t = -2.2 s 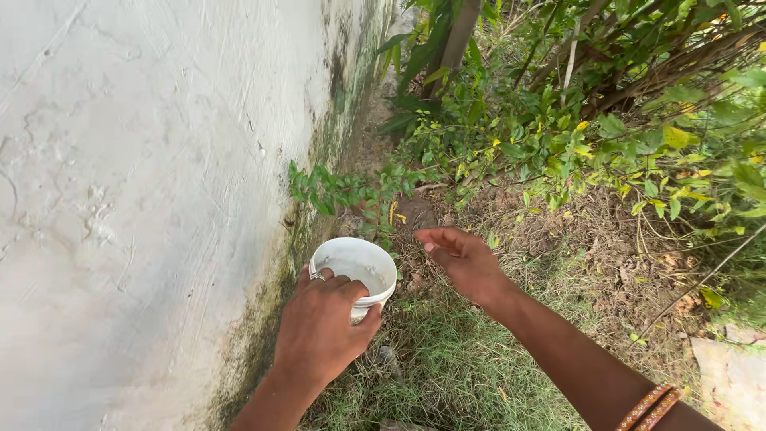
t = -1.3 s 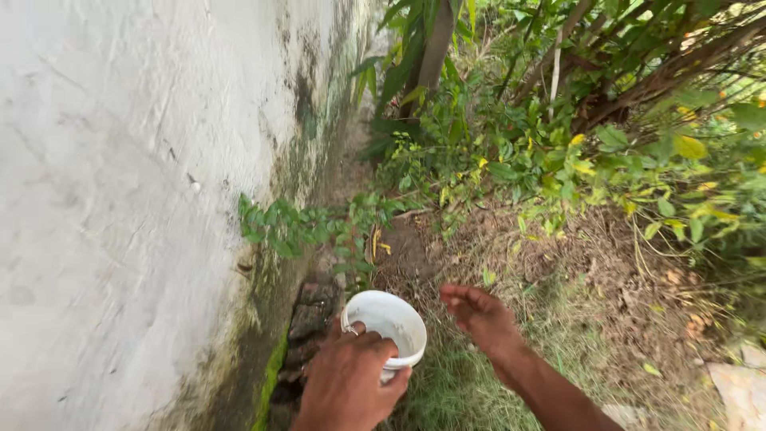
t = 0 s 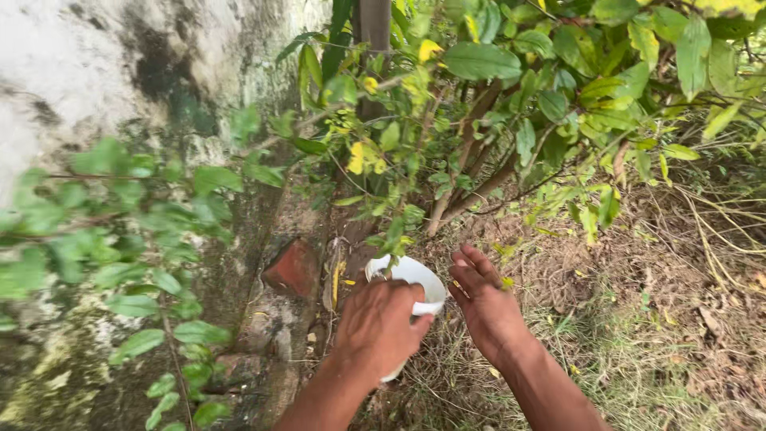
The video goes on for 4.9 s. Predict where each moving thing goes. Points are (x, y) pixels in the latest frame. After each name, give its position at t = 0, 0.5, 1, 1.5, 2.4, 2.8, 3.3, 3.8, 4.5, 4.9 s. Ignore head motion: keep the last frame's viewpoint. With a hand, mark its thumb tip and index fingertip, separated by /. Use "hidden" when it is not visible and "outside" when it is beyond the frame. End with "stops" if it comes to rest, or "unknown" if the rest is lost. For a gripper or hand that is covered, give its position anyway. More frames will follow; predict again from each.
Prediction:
small white plastic bucket: (401, 305) (393, 296) (391, 280) (381, 233) (377, 246) (381, 221) (383, 226) (409, 236) (420, 249) (423, 262)
left hand: (428, 319)/(427, 301) (427, 294)/(420, 280) (438, 270)/(439, 242) (425, 215)/(434, 184) (438, 258)/(426, 197) (453, 211)/(444, 181) (424, 202)/(428, 165) (430, 230)/(423, 209) (440, 232)/(425, 221) (441, 246)/(424, 229)
right hand: (461, 267)/(463, 246) (478, 262)/(479, 242) (468, 284)/(465, 264) (454, 226)/(447, 218) (474, 213)/(461, 200) (472, 207)/(459, 202) (467, 207)/(457, 196) (498, 205)/(492, 190) (561, 206)/(555, 198) (563, 198)/(560, 185)

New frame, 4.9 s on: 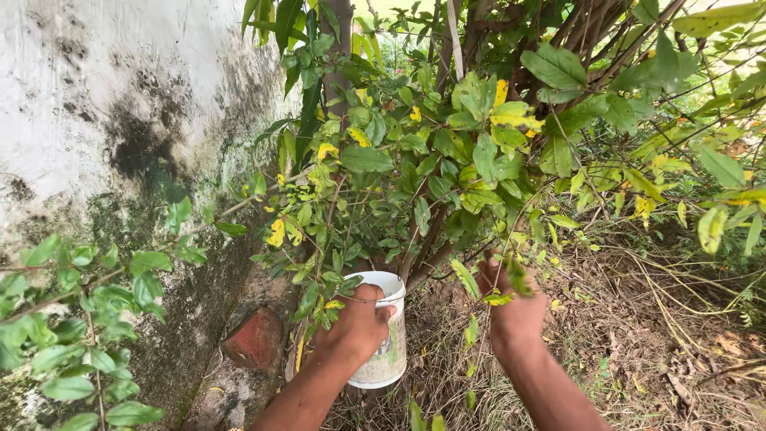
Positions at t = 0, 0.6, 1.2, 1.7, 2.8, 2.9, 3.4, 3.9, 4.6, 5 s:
small white plastic bucket: (375, 328) (374, 313) (355, 321) (353, 335) (381, 311) (378, 316) (361, 310) (358, 307) (358, 305) (384, 298)
left hand: (390, 312)/(377, 295) (390, 314)/(379, 298) (366, 317)/(357, 302) (370, 311)/(356, 293) (399, 314)/(390, 295) (396, 316)/(390, 290) (377, 301)/(363, 285) (374, 299)/(359, 281) (375, 301)/(359, 282) (394, 280)/(375, 262)
right hand: (500, 264)/(499, 252) (448, 280)/(440, 283) (469, 237)/(448, 225) (483, 243)/(471, 223) (526, 224)/(557, 205) (513, 223)/(510, 212) (486, 250)/(476, 234) (471, 328)/(451, 322) (491, 245)/(501, 223) (485, 245)/(492, 239)

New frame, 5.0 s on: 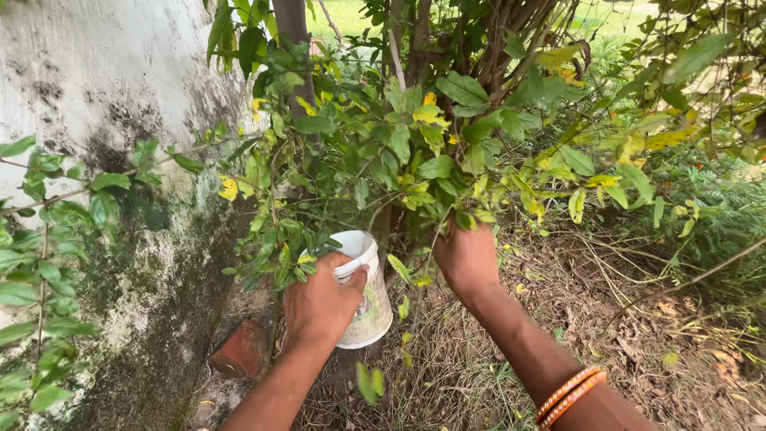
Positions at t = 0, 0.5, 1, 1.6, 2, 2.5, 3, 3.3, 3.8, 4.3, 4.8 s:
small white plastic bucket: (357, 289) (342, 292) (359, 289) (359, 287) (357, 287) (338, 331) (326, 353) (313, 354) (311, 318) (318, 319) (332, 299)
left hand: (364, 271)/(347, 258) (350, 274)/(333, 259) (360, 265)/(341, 257) (363, 265)/(345, 255) (365, 268)/(348, 255) (357, 325)/(344, 311) (350, 341)/(343, 330) (345, 332)/(329, 300) (357, 292)/(359, 268) (356, 316)/(351, 266) (391, 268)/(389, 239)
right hand: (442, 235)/(448, 230) (493, 218)/(486, 212) (492, 189)/(490, 159) (491, 204)/(490, 200) (476, 210)/(489, 183) (435, 247)/(458, 217) (391, 300)/(384, 270) (408, 293)/(402, 279) (410, 292)/(407, 276) (401, 285)/(402, 275) (391, 287)/(388, 286)

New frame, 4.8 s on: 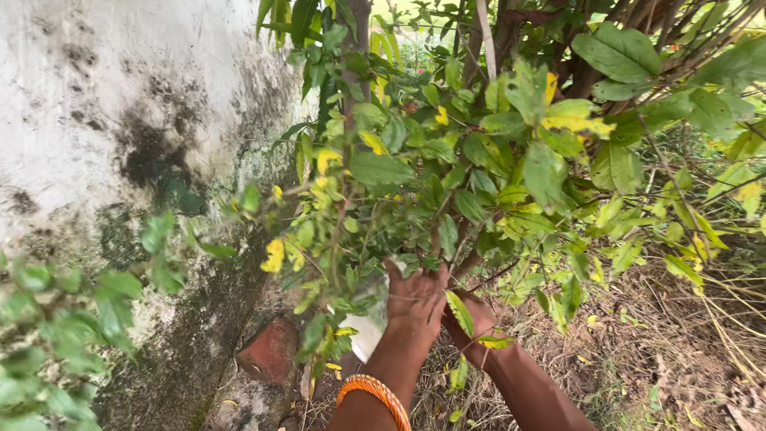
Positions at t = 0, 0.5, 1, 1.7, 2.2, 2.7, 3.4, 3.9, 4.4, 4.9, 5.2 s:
small white plastic bucket: (370, 316) (364, 323) (367, 323) (438, 365) (536, 382) (575, 417) (592, 417) (583, 407) (577, 384) (583, 378) (591, 377)
left hand: (442, 288)/(442, 253) (414, 324)/(418, 271) (421, 339)/(432, 290) (462, 370)/(451, 355) (559, 399)/(538, 378) outside/(572, 409) outside/(594, 413) outside/(604, 417) (620, 410)/(637, 386) (627, 427)/(657, 406) (629, 418)/(666, 399)
right hand: (439, 309)/(435, 307) (439, 322)/(433, 308) (438, 309)/(431, 301) (483, 346)/(480, 321) (586, 390)/(579, 360) outside/(646, 421) outside outside outside/(639, 387) outside outside/(651, 421)

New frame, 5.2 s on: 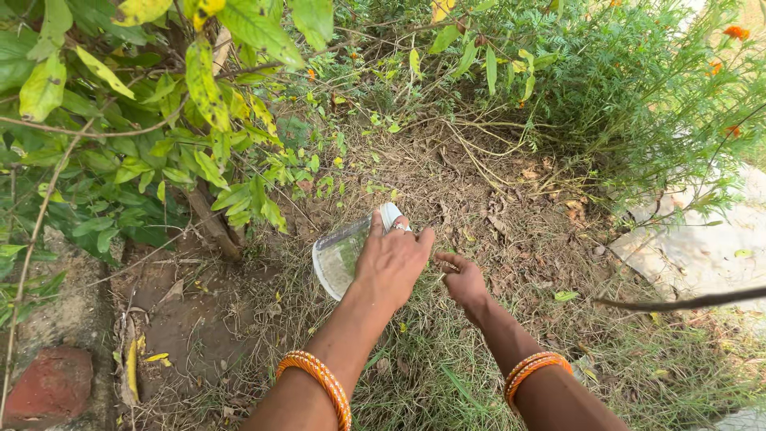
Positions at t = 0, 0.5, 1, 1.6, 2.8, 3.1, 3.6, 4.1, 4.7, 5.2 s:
small white plastic bucket: (359, 251) (357, 242) (354, 241) (350, 237) (345, 247) (347, 264) (310, 284) (247, 312) (160, 357) outside
left hand: (394, 269)/(415, 241) (399, 271)/(418, 238) (398, 279)/(418, 241) (386, 276)/(410, 238) (387, 283)/(407, 241) (386, 272)/(378, 238) (342, 294)/(328, 255) (282, 321)/(267, 291) (199, 378)/(182, 347) outside
right hand: (449, 282)/(439, 254) (442, 282)/(416, 267) (437, 280)/(416, 265) (435, 277)/(417, 258) (422, 286)/(402, 266) (416, 282)/(402, 256) (375, 284)/(371, 277) (326, 281)/(317, 278) (262, 318)/(250, 290) (241, 359)/(224, 334)

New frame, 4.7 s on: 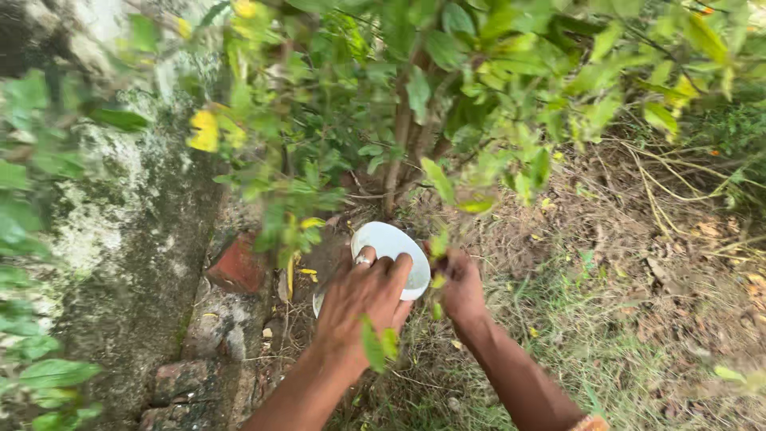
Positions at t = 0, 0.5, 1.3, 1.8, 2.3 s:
small white plastic bucket: (378, 273) (334, 316) hidden hidden hidden
left hand: (402, 302)/(397, 272) (376, 362)/(364, 319) unknown
right hand: (431, 273)/(426, 245) (427, 300)/(418, 274) outside/(290, 407) unknown

